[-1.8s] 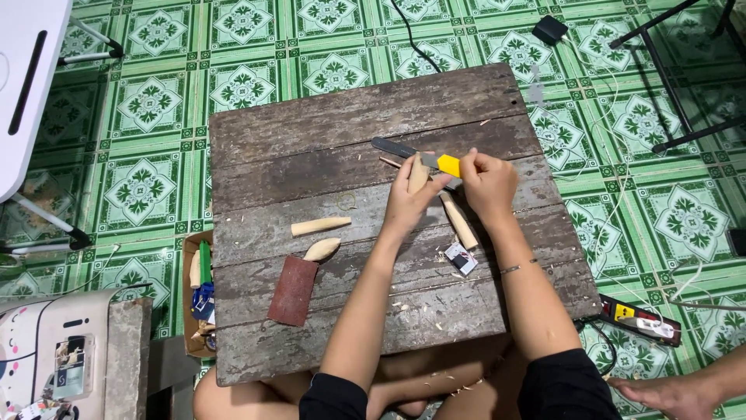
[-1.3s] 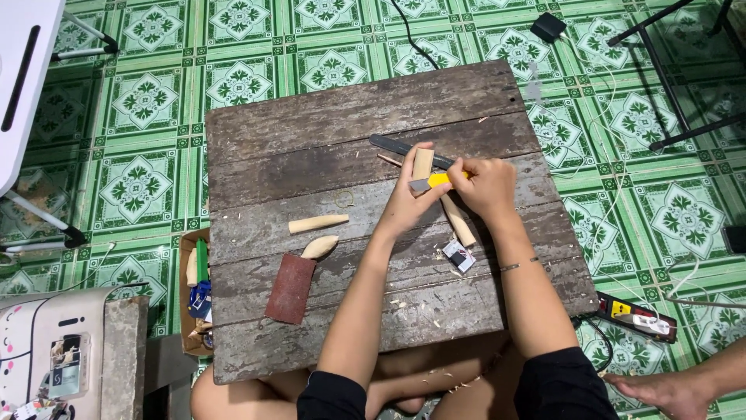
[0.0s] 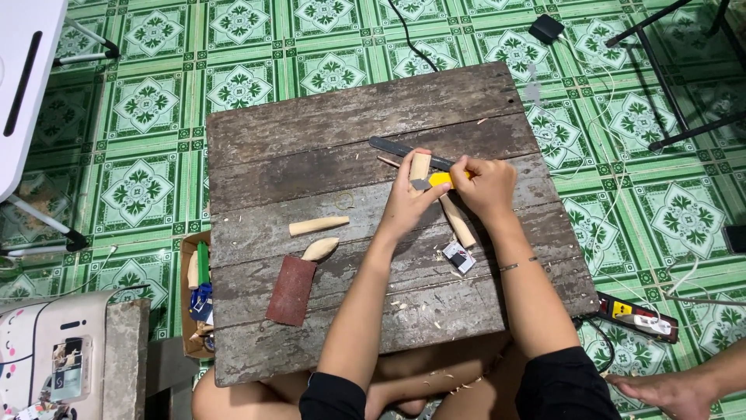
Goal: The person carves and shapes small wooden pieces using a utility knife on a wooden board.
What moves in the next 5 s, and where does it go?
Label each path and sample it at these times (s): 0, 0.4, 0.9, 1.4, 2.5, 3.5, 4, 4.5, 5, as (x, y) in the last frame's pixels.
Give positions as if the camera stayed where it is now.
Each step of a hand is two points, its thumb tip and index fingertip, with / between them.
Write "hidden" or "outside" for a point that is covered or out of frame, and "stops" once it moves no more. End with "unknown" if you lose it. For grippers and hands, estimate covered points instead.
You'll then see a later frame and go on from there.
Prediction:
yellow utility knife: (442, 178) (444, 176) (445, 167) (444, 174) (478, 146) (446, 169) (450, 166) (455, 165) (476, 129)
pale tapered wooden piece: (420, 171) (420, 171) (418, 175) (423, 174) (414, 170) (432, 152) (435, 152) (438, 152) (426, 153)
left hand: (449, 187)/(430, 152) (451, 181)/(431, 151) (451, 174)/(430, 154) (457, 180)/(440, 166) (407, 162)/(425, 163) (434, 173)/(427, 143) (435, 173)/(430, 144) (437, 174)/(434, 146) (425, 170)/(421, 147)
right hand: (465, 159)/(470, 184) (467, 157)/(470, 181) (469, 152)/(467, 178) (466, 155)/(468, 178) (495, 136)/(484, 169) (462, 152)/(473, 178) (472, 152)/(473, 174) (475, 149)/(478, 172) (485, 136)/(479, 146)

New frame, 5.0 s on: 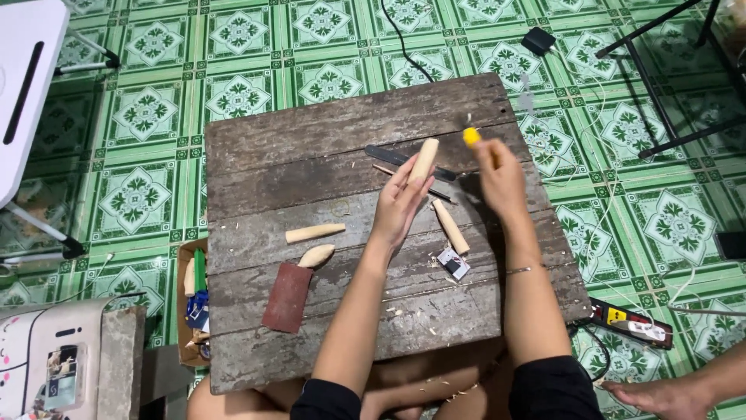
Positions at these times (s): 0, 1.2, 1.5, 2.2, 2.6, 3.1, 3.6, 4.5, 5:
yellow utility knife: (472, 138) (442, 161) (436, 171) (440, 169) (443, 168) (505, 137) (453, 164) (445, 173) (440, 179)
right hand: (481, 145)/(475, 154) (440, 168)/(444, 156) (439, 179)/(444, 168) (443, 178)/(446, 163) (444, 177)/(447, 162) (503, 142)/(507, 133) (448, 170)/(451, 140) (438, 176)/(438, 138) (431, 182)/(435, 139)

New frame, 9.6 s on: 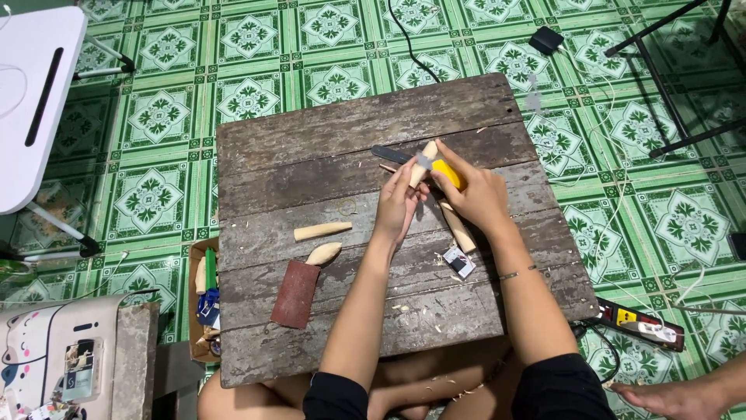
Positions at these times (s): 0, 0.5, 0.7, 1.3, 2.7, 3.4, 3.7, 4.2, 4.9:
yellow utility knife: (446, 173) (445, 173) (450, 165) (444, 175) (442, 179) (465, 211) hidden hidden (474, 168)
left hand: (407, 169)/(416, 155) (409, 170)/(418, 157) (412, 169)/(422, 156) (408, 170)/(418, 158) (408, 170)/(419, 158) (410, 173)/(420, 160) (415, 170)/(419, 155) (424, 176)/(420, 153) (427, 176)/(433, 161)
right hand: (436, 178)/(435, 144) (435, 178)/(437, 142) (443, 171)/(442, 143) (435, 178)/(435, 141) (433, 183)/(435, 143) (466, 212)/(453, 219) unknown

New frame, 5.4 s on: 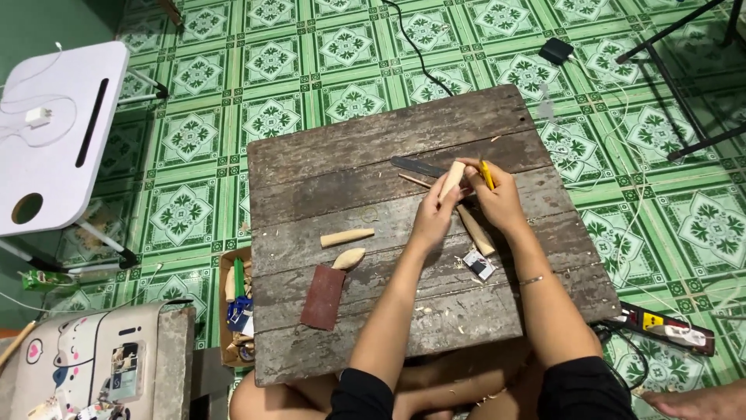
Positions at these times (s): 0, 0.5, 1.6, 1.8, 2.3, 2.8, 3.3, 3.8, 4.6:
yellow utility knife: (486, 175) (473, 184) (464, 195) (464, 193) (463, 194) (465, 186) (468, 191) (475, 196) (461, 194)
pale tapered wooden piece: (451, 182) (448, 189) (447, 191) (446, 191) (444, 192) (442, 193) (436, 188) (433, 191) (441, 184)
left hand: (456, 190)/(451, 174) (456, 201)/(451, 176) (478, 197)/(462, 195) (475, 196)/(459, 194) (477, 197)/(461, 192) (471, 191)/(454, 195) (463, 189)/(453, 199) (460, 192)/(448, 197) (467, 196)/(456, 181)
right hand: (468, 172)/(458, 167) (477, 171)/(483, 192) (478, 179)/(485, 201) (479, 176)/(487, 200) (477, 180)/(483, 203) (482, 172)/(485, 199) (473, 178)/(463, 163) outside (469, 177)/(485, 206)

